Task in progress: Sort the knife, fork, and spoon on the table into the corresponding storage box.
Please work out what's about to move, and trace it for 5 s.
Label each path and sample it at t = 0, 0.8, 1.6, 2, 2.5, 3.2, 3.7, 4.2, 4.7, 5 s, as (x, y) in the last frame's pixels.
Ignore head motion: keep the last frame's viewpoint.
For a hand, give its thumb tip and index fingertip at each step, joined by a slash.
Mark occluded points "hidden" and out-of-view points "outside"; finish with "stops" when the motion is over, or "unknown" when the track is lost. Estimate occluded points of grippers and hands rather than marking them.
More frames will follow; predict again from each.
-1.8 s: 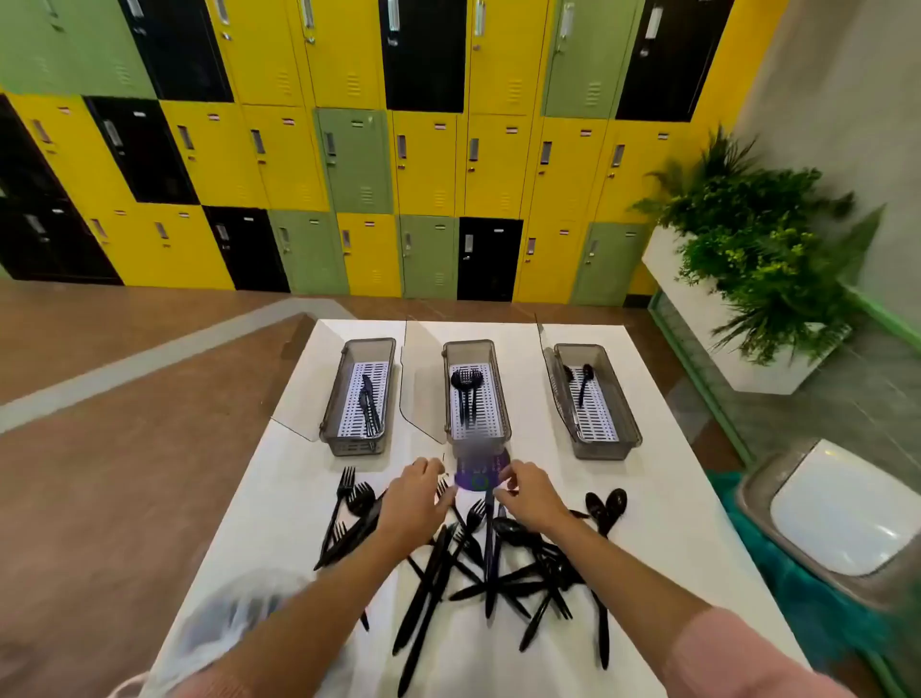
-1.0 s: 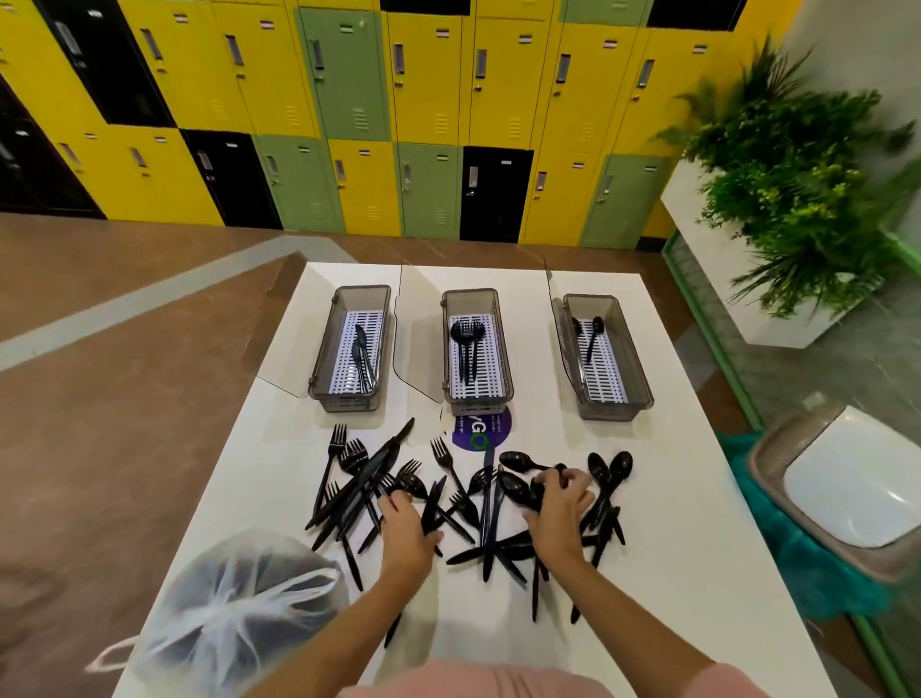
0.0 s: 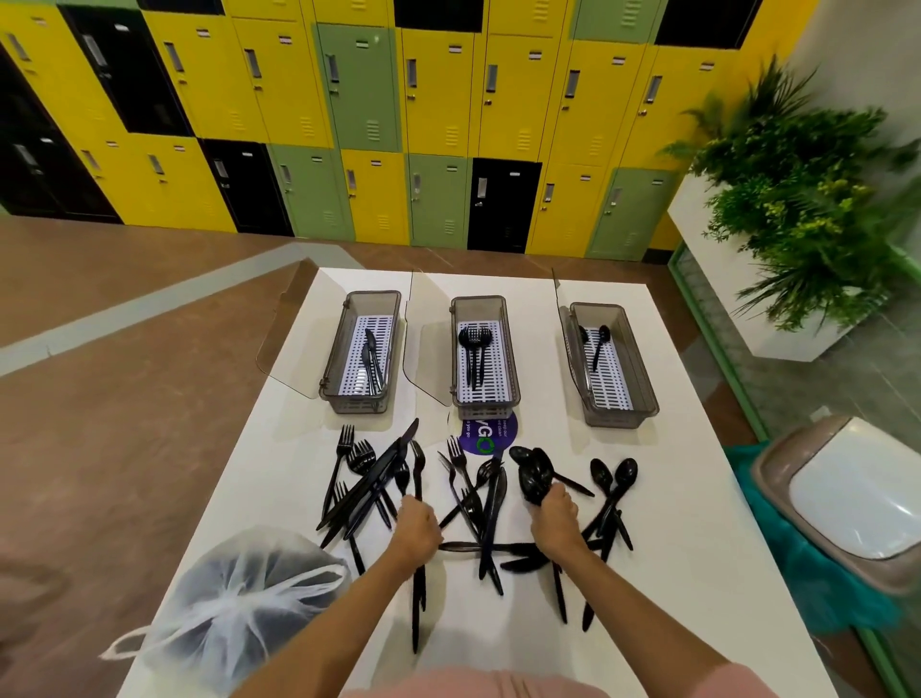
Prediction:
bunch of black plastic cutlery: (541, 496) (490, 505) (492, 499) (493, 498) (488, 499) (538, 497) (532, 486) (523, 483) (533, 477) (531, 466)
left hand: (422, 526)/(428, 521) (472, 475)/(479, 472) (492, 460)/(499, 457) (498, 448)/(501, 443) (454, 406)/(470, 404) (490, 497)/(440, 481) (460, 471)/(451, 477) (496, 492)/(498, 500) (520, 517)/(516, 482) (508, 472)/(505, 488)
right hand: (542, 516)/(545, 499) (481, 482)/(471, 473) (481, 480)/(463, 488) (481, 478)/(474, 488) (468, 489)/(462, 494) (522, 480)/(521, 487) (518, 468)/(515, 482) (507, 454)/(493, 463) (515, 446)/(505, 449) (514, 438)/(503, 447)

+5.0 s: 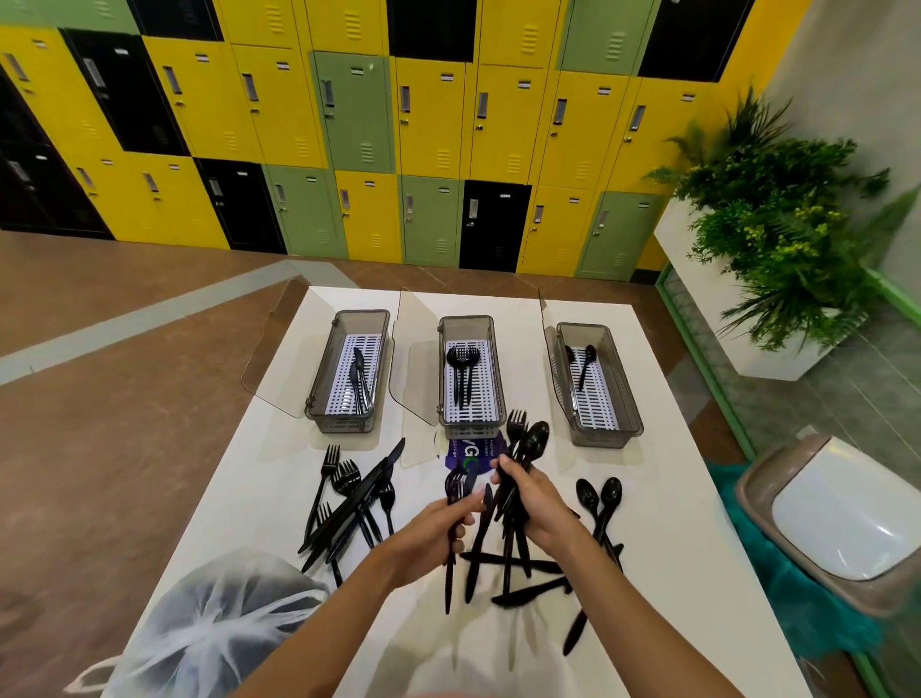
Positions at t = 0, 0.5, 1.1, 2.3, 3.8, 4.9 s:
bunch of black plastic cutlery: (515, 486) (481, 510) (467, 504) (438, 468) (463, 473) (482, 445)
few black plastic spoons: hidden hidden hidden hidden (515, 426) (611, 373)
left hand: (491, 493)/(489, 509) (499, 557)/(508, 522) (495, 526)/(502, 500) (467, 462)/(474, 477) (487, 456)/(494, 477) (502, 426)/(516, 440)
right hand: (499, 459)/(488, 468) (470, 476)/(458, 479) (450, 481)/(450, 470) (458, 532)/(465, 517) (521, 414)/(509, 414) (611, 350)/(611, 355)

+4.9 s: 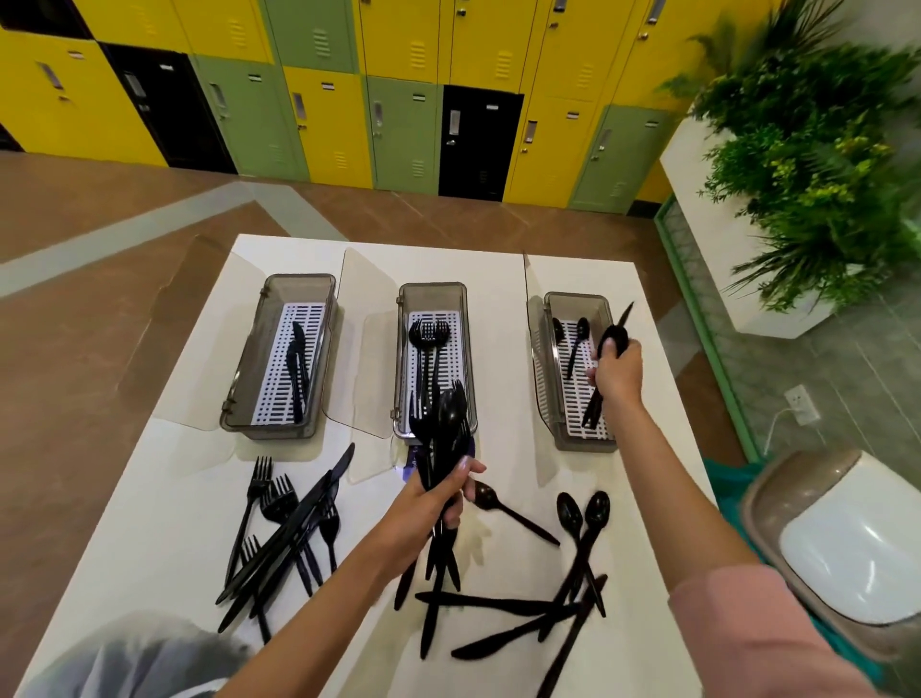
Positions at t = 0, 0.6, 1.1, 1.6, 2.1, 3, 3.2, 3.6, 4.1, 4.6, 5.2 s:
bunch of black plastic cutlery: (440, 482) (440, 473) (444, 465) (439, 468) (431, 474) (433, 469) (434, 476) (435, 479) (409, 498) (402, 498) (400, 498)
few black plastic spoons: (607, 367) (570, 388) stops
black plastic spoon: hidden (459, 414) (525, 377) (584, 389) (591, 395) stops
black plastic spoon: hidden hidden hidden hidden (448, 418) (613, 352) (574, 371) stops
bunch of black plastic forks: hidden hidden hidden hidden hidden hidden hidden (469, 433) (504, 407) (494, 402) (477, 427)
left hand: (467, 459)/(485, 472) (467, 453)/(465, 464) (460, 439)/(471, 470) (460, 446)/(474, 462) (452, 448)/(457, 460) (455, 452)/(471, 458) (459, 454)/(477, 456) (464, 458)/(478, 473) (437, 465)/(461, 473) (421, 458)/(451, 465) (423, 461)/(454, 470)
right hand: (611, 340)/(610, 343) (465, 391)/(479, 395) (555, 325)/(549, 337) (580, 371)/(584, 360) (430, 410)/(459, 400) (639, 325)/(633, 318) (607, 352)/(613, 344) (453, 402)/(467, 407) (508, 332)/(483, 340) (504, 336)/(492, 349) (468, 375)/(460, 398)

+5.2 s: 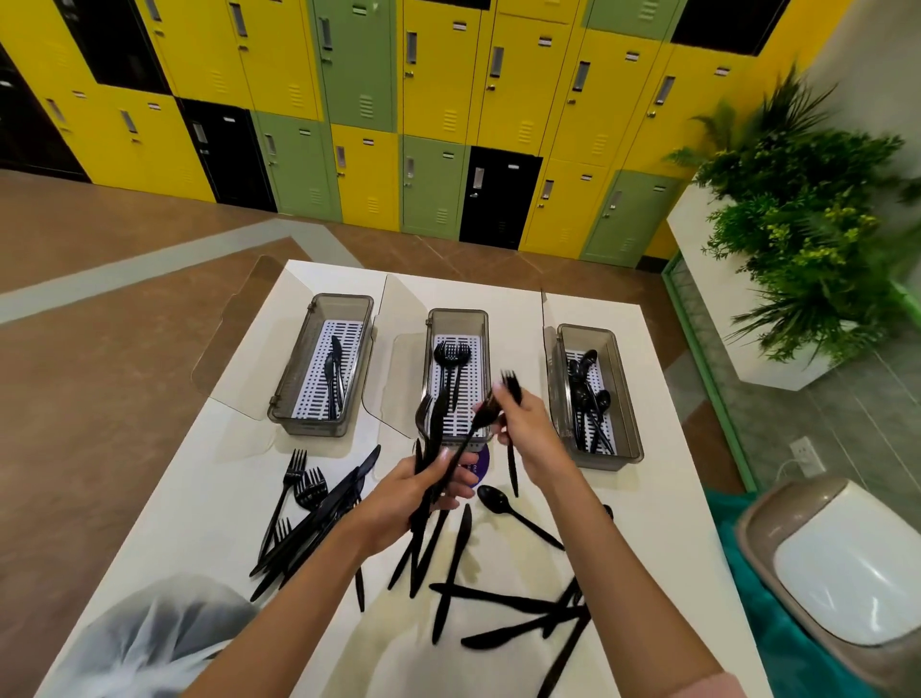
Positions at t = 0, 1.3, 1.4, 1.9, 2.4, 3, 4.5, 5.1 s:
bunch of black plastic cutlery: (427, 482) (414, 502) (409, 496) (393, 472) (386, 478) (317, 411) (327, 384) (327, 384)
bunch of black forks and knives: (317, 518) (317, 518) (317, 518) (317, 518) (317, 518) (317, 518) (319, 512) (354, 525)
bunch of black plastic forks: (501, 417) (461, 414) (464, 381) (449, 391) stops
bunch of black spoons and knives: (566, 604) (566, 604) (566, 604) (566, 604) (566, 604) (566, 604) (566, 604) (583, 586)
left hand: (450, 450)/(476, 461) (440, 450)/(457, 487) (435, 444)/(452, 479) (411, 423)/(424, 449) (416, 429)/(428, 448) (331, 402)/(348, 413) (325, 500)/(307, 491) (374, 533)/(337, 517)
right hand: (492, 380)/(484, 400) (452, 370)/(444, 388) (465, 342)/(456, 357) (432, 376)/(452, 374) (394, 399)/(392, 395) (325, 355)/(323, 345) (441, 464)/(431, 458) (570, 594)/(621, 600)

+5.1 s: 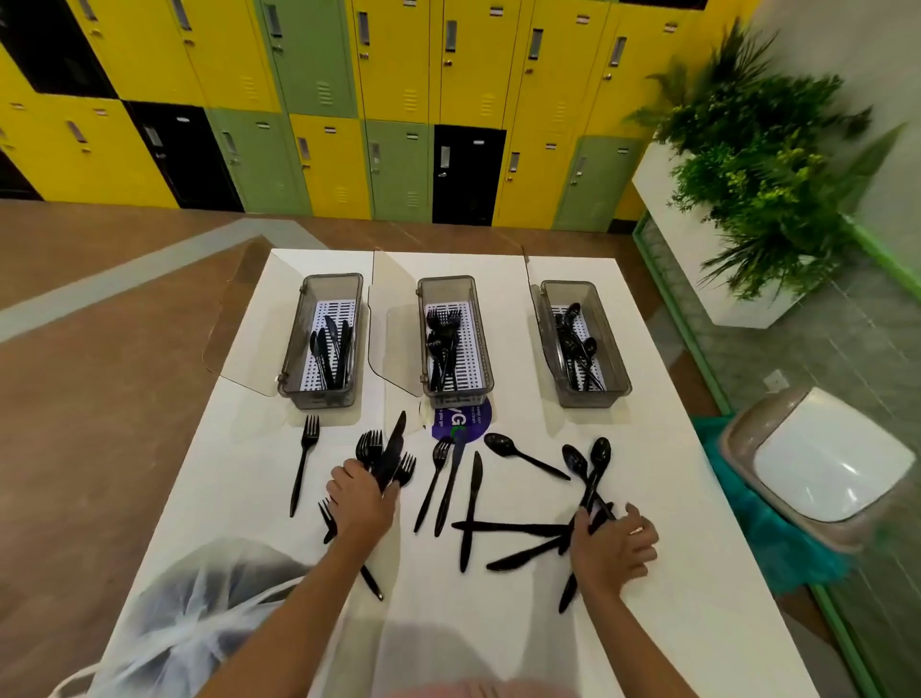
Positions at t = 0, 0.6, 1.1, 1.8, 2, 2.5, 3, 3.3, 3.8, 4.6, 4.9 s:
bunch of black forks and knives: (374, 482) (381, 483) (420, 485) (438, 484) (436, 484) (389, 466) (417, 493) (428, 492) (431, 491) (429, 520) (434, 518)
bunch of black spoons and knives: (590, 496) (559, 484) (531, 464) (471, 485) (458, 487) hidden hidden hidden hidden hidden hidden
bunch of black plastic knives: hidden hidden hidden hidden hidden (503, 588) (494, 520) (470, 479) (464, 440) (534, 365) (516, 424)
black plastic knife: (581, 566) (579, 583) (541, 586) stops
black plastic spoon: (524, 456) (518, 456) (504, 454) (484, 502) stops
left hand: (394, 486)/(357, 476) (380, 492)/(356, 476) (428, 483)/(419, 483) (470, 453)/(474, 468) (476, 460)/(460, 480) (417, 436)/(402, 459) (445, 456)/(440, 469) (455, 468)/(473, 473) (461, 466)/(471, 473) (466, 496)/(456, 514) (472, 493)/(465, 510)
right hand: (579, 515)/(624, 514) (556, 497)/(572, 485) (532, 477)/(535, 471) (471, 490)/(461, 481) (463, 492)/(447, 479) (475, 523)/(466, 516) (494, 430)/(476, 419) (470, 410)/(452, 385) (469, 410)/(460, 421) (523, 316)/(513, 328) (452, 428)/(459, 429)

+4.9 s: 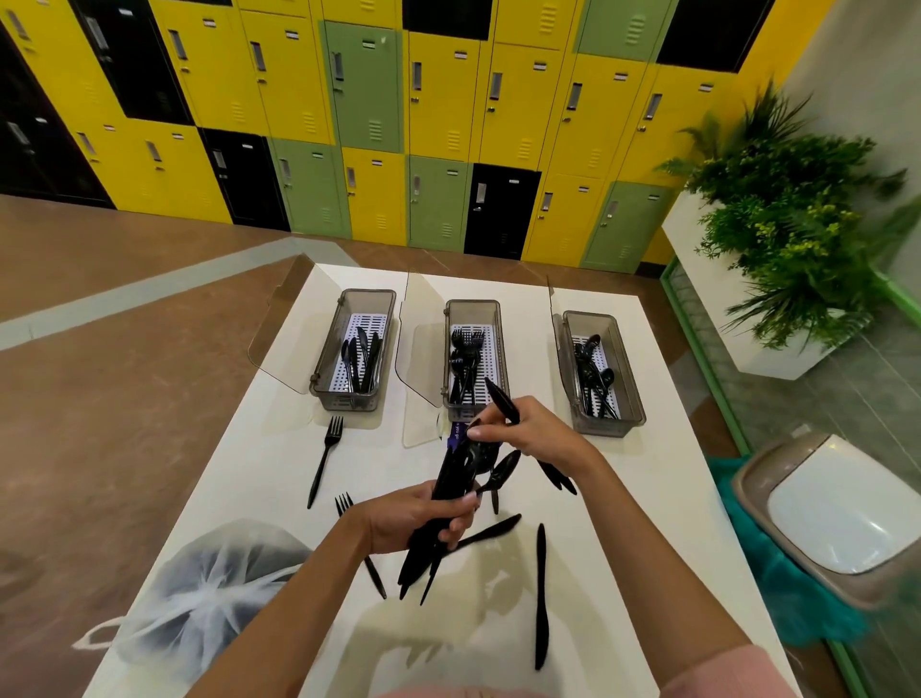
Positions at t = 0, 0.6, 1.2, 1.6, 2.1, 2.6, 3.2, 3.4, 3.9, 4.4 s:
bunch of black forks and knives: (445, 504) (447, 495) (448, 491) (448, 491) (437, 487) (431, 474) (430, 471) (428, 471) (418, 468) (382, 475)
bunch of black plastic knives: (528, 435) (531, 419) (524, 422) (520, 425) (547, 353) (519, 430) (470, 415) (466, 420) (470, 396) (401, 413)
left hand: (482, 495)/(473, 509) (478, 488)/(477, 502) (480, 481)/(475, 490) (480, 482)/(479, 493) (467, 475)/(472, 491) (459, 462)/(452, 474) (456, 455)/(460, 416) (447, 459)/(451, 440) (440, 460)/(439, 459) (402, 464)/(406, 460)
right hand: (468, 433)/(474, 436) (491, 372)/(495, 378) (475, 400)/(492, 395) (472, 402)/(470, 403) (556, 304)/(532, 318) (503, 369)/(494, 394) (434, 431)/(448, 431) (433, 433)/(445, 431) (461, 379)/(458, 396) (387, 391)/(382, 417)

